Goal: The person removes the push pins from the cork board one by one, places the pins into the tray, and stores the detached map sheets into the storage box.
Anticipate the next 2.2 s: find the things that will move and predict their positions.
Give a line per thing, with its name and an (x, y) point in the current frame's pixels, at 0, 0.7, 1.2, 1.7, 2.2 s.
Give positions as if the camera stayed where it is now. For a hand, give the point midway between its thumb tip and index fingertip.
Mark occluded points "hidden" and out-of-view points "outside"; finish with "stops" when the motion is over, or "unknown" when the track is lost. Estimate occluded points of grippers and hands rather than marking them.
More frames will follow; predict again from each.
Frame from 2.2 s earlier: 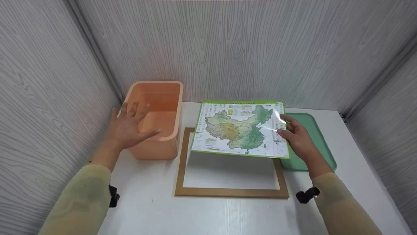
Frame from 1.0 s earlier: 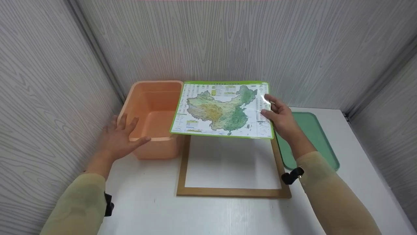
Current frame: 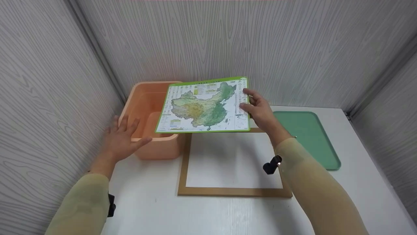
left hand: (142, 125) (153, 123) unknown

